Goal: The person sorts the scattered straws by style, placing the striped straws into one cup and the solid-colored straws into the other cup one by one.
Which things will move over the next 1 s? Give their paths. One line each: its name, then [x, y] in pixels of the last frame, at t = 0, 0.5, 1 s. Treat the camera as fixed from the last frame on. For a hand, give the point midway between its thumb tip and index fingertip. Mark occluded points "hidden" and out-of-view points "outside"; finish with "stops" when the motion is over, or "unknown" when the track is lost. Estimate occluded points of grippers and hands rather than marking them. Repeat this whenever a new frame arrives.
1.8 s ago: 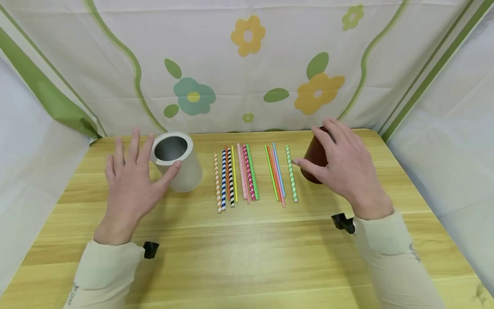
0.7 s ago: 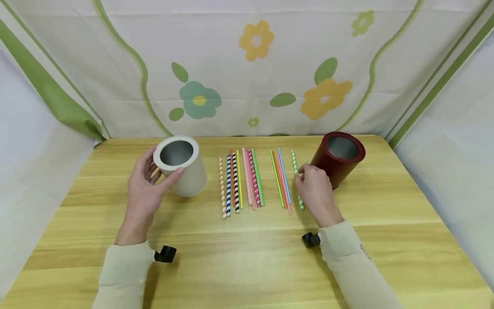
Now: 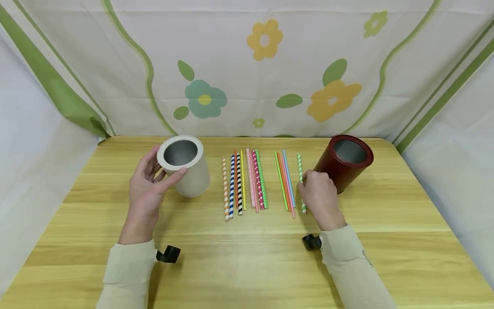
green and white striped straw: [302, 183] [296, 184] [293, 177]
right hand: [303, 183] [299, 182] [294, 176]

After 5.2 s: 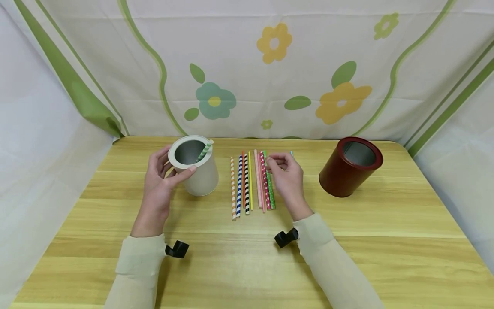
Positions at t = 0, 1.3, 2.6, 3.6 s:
right hand: [269, 157] [269, 177] [269, 174] unknown

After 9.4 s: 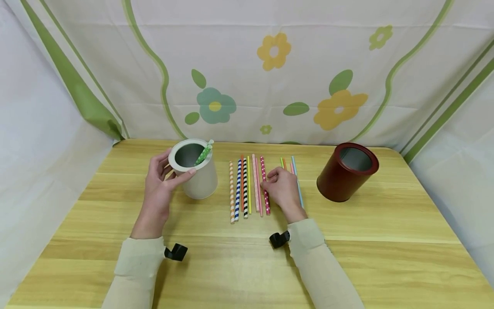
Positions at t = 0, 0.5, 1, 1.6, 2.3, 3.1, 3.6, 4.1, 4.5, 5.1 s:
magenta polka-dot straw: [265, 185] [266, 186] [266, 186] [266, 185] [266, 184] [271, 168] [273, 164] [273, 160] [271, 153] hidden
right hand: [265, 181] [264, 184] [264, 184] [265, 182] [265, 180] [272, 166] [274, 162] [273, 159] [272, 154] unknown

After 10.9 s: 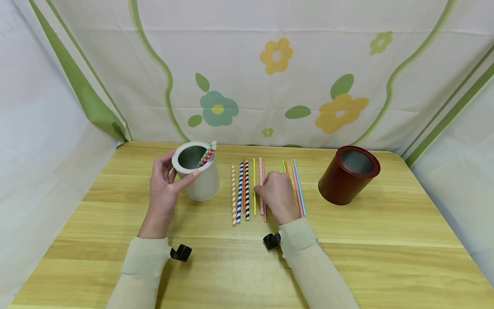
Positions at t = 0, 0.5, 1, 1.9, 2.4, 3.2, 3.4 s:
pale pink patterned straw: [261, 185] [258, 185] [260, 183] [270, 165] [270, 162] [272, 153] [272, 152]
right hand: [259, 193] [257, 191] [259, 184] [267, 169] [268, 165] [266, 160] [266, 158]

